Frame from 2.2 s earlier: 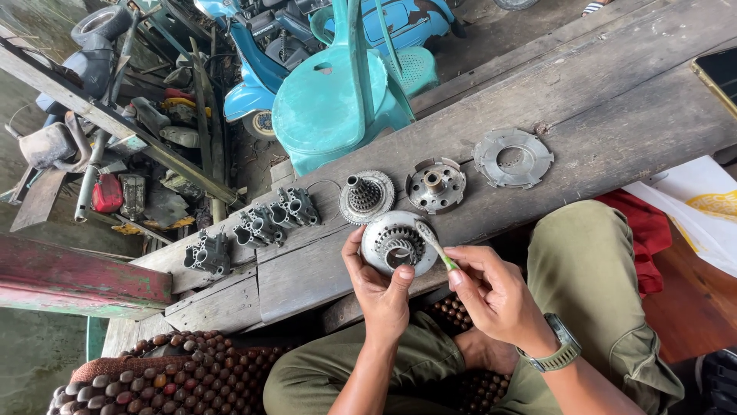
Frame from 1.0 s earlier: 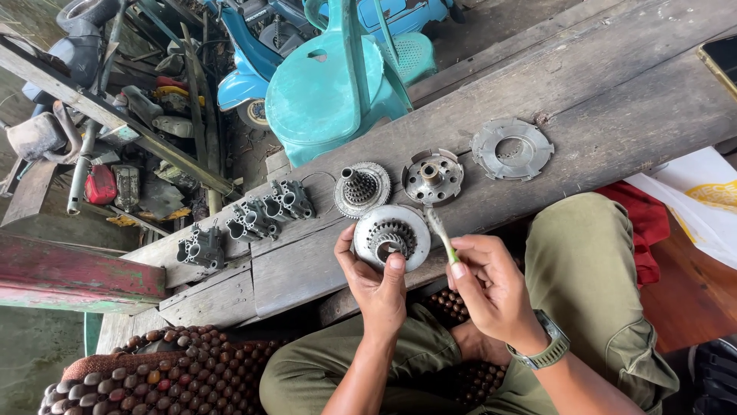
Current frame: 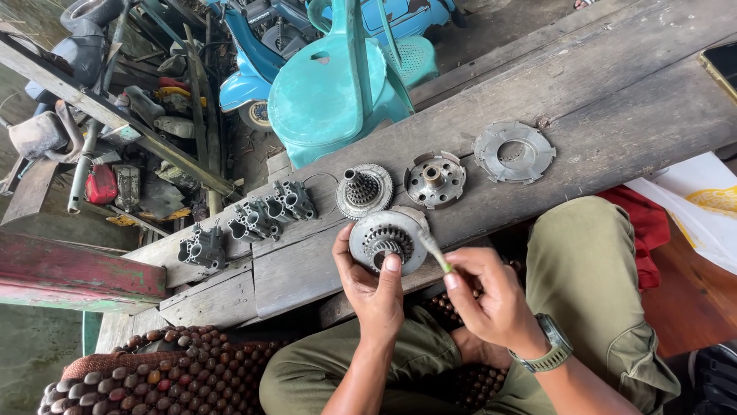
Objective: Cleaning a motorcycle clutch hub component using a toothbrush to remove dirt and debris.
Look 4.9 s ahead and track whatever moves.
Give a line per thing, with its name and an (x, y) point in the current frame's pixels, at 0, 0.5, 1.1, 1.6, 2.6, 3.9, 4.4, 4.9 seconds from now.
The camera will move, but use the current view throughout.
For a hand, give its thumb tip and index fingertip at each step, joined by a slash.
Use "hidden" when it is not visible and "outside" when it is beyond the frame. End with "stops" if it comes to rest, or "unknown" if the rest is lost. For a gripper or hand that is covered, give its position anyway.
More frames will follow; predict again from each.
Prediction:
metal clutch hub with gear: (388, 243) (394, 246) (394, 245) (401, 246) (407, 248) (412, 256) stops
green and white toothbrush: (447, 267) (443, 272) (444, 271) (481, 252) (496, 272) (491, 236) (491, 239) (485, 243)
left hand: (391, 259)/(351, 227) (396, 263)/(357, 231) (393, 263)/(357, 230) (390, 259)/(368, 228) (371, 249)/(390, 218) (392, 250)/(398, 221) stops
right hand: (454, 281)/(452, 257) (448, 283)/(445, 267) (448, 285)/(444, 265) (478, 265)/(486, 243) (503, 270)/(498, 261) (487, 247)/(458, 248) (481, 253)/(468, 253) (476, 251)/(456, 253)

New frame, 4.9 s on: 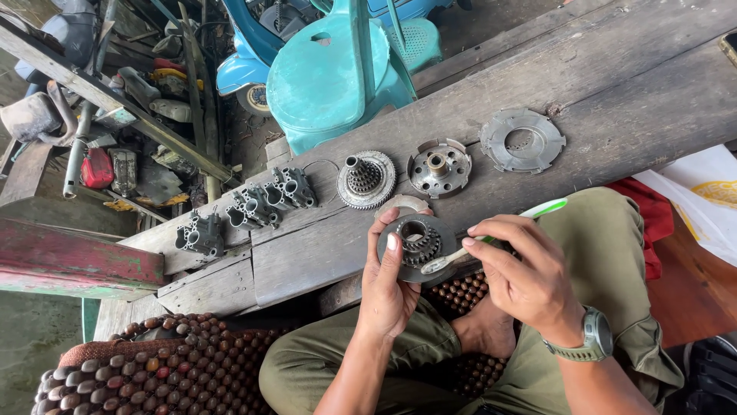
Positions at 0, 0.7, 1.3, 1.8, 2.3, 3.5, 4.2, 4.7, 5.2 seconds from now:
metal clutch hub with gear: (416, 246) (421, 245) (413, 245) (413, 245) (415, 245) (407, 241) (396, 250) stops
green and white toothbrush: (493, 236) (485, 239) (520, 223) (505, 235) (485, 238) (478, 245) (461, 257) (454, 268) (459, 265)
left hand: (392, 237)/(397, 212) (383, 243)/(391, 218) (373, 245)/(383, 221) (372, 245)/(384, 220) (375, 246)/(386, 221) (353, 243)/(377, 200) (338, 256)/(369, 221) (348, 261)/(367, 212) (347, 272)/(357, 201)
right hand: (483, 245)/(463, 246) (476, 248)/(458, 248) (514, 229)/(500, 224) (496, 240)/(477, 237) (477, 245)/(457, 242) (472, 249)/(454, 247) (451, 261)/(443, 257) (448, 273)/(438, 264) (451, 272)/(445, 262)

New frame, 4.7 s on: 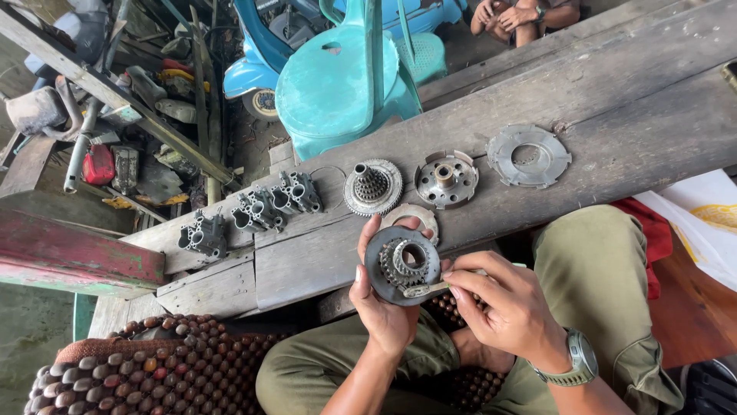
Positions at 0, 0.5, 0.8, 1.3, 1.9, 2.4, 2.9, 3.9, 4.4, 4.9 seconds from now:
metal clutch hub with gear: (403, 265) (402, 263) (402, 264) (401, 266) (387, 295) (366, 332) (359, 354) (357, 383) (363, 384) (367, 376)
green and white toothbrush: (463, 279) (468, 276) (467, 278) (463, 281) (445, 311) (412, 347) (399, 366) (401, 374) (405, 357) (411, 361)
left hand: (357, 268)/(377, 219) (357, 278)/(367, 208) (362, 282)/(392, 214) (361, 283)/(395, 221) (349, 310)/(381, 247) (320, 339)/(356, 292) (311, 366)/(345, 320) (307, 403)/(341, 352) (312, 400)/(346, 350) (316, 392)/(352, 344)
right hand: (457, 284)/(448, 274) (460, 283)/(455, 272) (459, 284)/(454, 274) (455, 288)/(452, 279) (440, 316)/(436, 309) (409, 348)/(403, 347) (399, 367)/(393, 370) (400, 376)/(391, 383) (400, 362)/(393, 358) (400, 368)/(397, 367)

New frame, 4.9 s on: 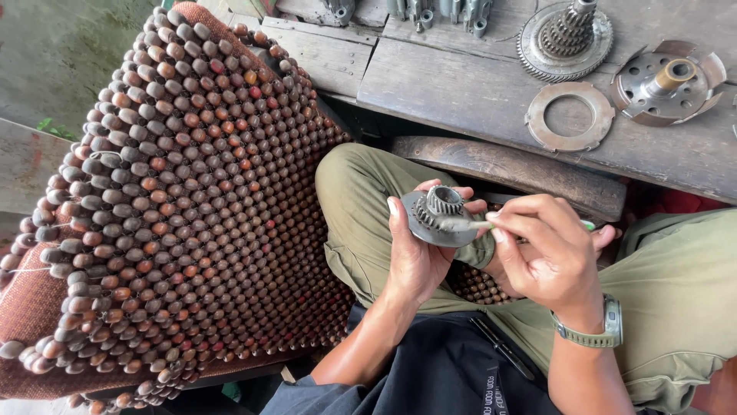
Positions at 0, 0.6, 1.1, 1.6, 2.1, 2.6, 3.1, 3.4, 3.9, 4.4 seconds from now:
metal clutch hub with gear: (439, 216) (444, 217) (449, 217) (457, 217) (486, 210) (572, 111) (568, 106) (577, 110) (581, 118) (586, 137)
green and white toothbrush: (512, 226) (517, 224) (517, 229) (533, 230) (594, 221) (684, 108) (685, 107) (687, 103) (688, 107) (690, 120)
left hand: (387, 197)/(439, 182) (396, 198)/(449, 184) (400, 194)/(456, 183) (411, 193)/(464, 182) (439, 179)/(500, 172) (536, 60)/(604, 87) (526, 63)/(599, 77) (537, 70)/(602, 76) (543, 76)/(605, 88) (550, 93)/(612, 113)
right hand: (495, 225)/(492, 223) (505, 227)/(504, 217) (505, 233)/(503, 234) (520, 234)/(520, 234) (579, 218)/(577, 223) (650, 104)/(655, 110) (659, 108)/(663, 108) (662, 101)/(662, 103) (665, 107)/(667, 108) (674, 120)/(674, 122)

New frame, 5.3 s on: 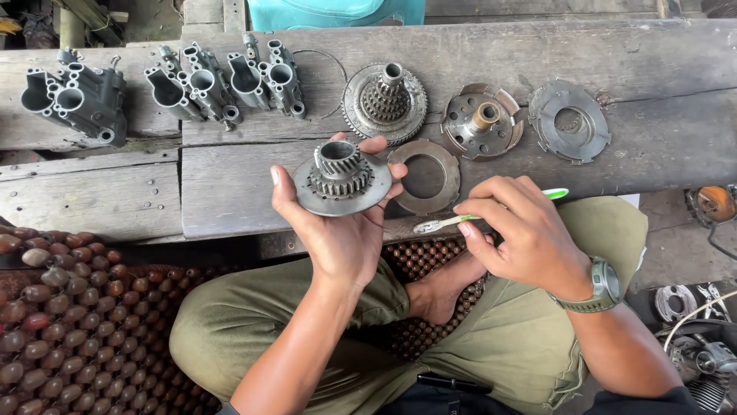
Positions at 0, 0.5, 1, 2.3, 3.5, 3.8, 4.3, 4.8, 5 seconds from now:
metal clutch hub with gear: (342, 180) (400, 190) (429, 207) (438, 208) (439, 201) stops
green and white toothbrush: (492, 211) (520, 203) (511, 210) (513, 207) (512, 211) (513, 209) (516, 209) stops
left hand: (276, 169)/(347, 139) (344, 167)/(399, 143) (382, 191)/(423, 161) (405, 203)/(424, 161) (417, 200)/(418, 149) (412, 203)/(408, 143) (413, 205)/(411, 145) stops
right hand: (463, 219)/(461, 212) (508, 210)/(519, 194) (501, 218)/(505, 209) (501, 210)/(500, 205) (499, 220)/(501, 210) (501, 216)/(504, 206) (504, 217)/(508, 208) (513, 213)/(515, 204) (508, 212)/(513, 204)

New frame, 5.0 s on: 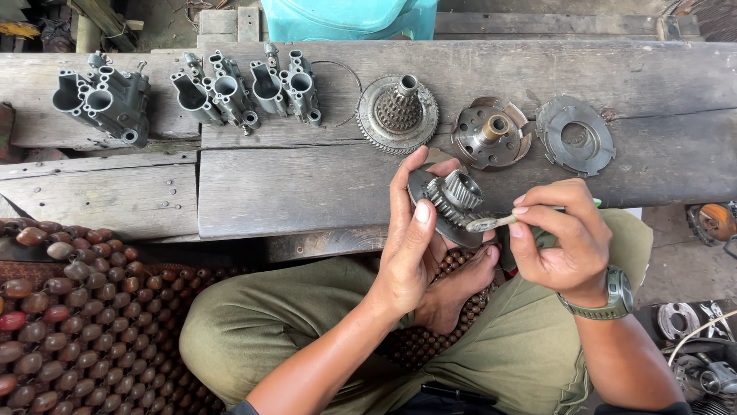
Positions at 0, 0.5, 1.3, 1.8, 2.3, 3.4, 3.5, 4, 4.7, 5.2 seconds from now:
green and white toothbrush: (530, 214) (528, 217) (524, 220) (523, 217) (520, 220) (524, 223) (530, 218) (531, 218) (522, 228) (530, 222)
left hand: (428, 209)/(427, 153) (428, 211)/(429, 154) (423, 208)/(426, 155) (420, 202)/(422, 148) (411, 201)/(418, 148) (411, 205)/(426, 154) (411, 203)/(430, 154) (415, 205)/(431, 154) (413, 207)/(425, 157) (431, 219)/(415, 151)
right hand: (518, 220)/(522, 212) (517, 225)/(521, 216) (515, 226)/(517, 219) (512, 218)/(508, 212) (511, 220)/(506, 214) (514, 224)/(508, 220) (520, 220)/(515, 212) (523, 220)/(517, 212) (513, 229)/(507, 224) (523, 223)/(516, 215)

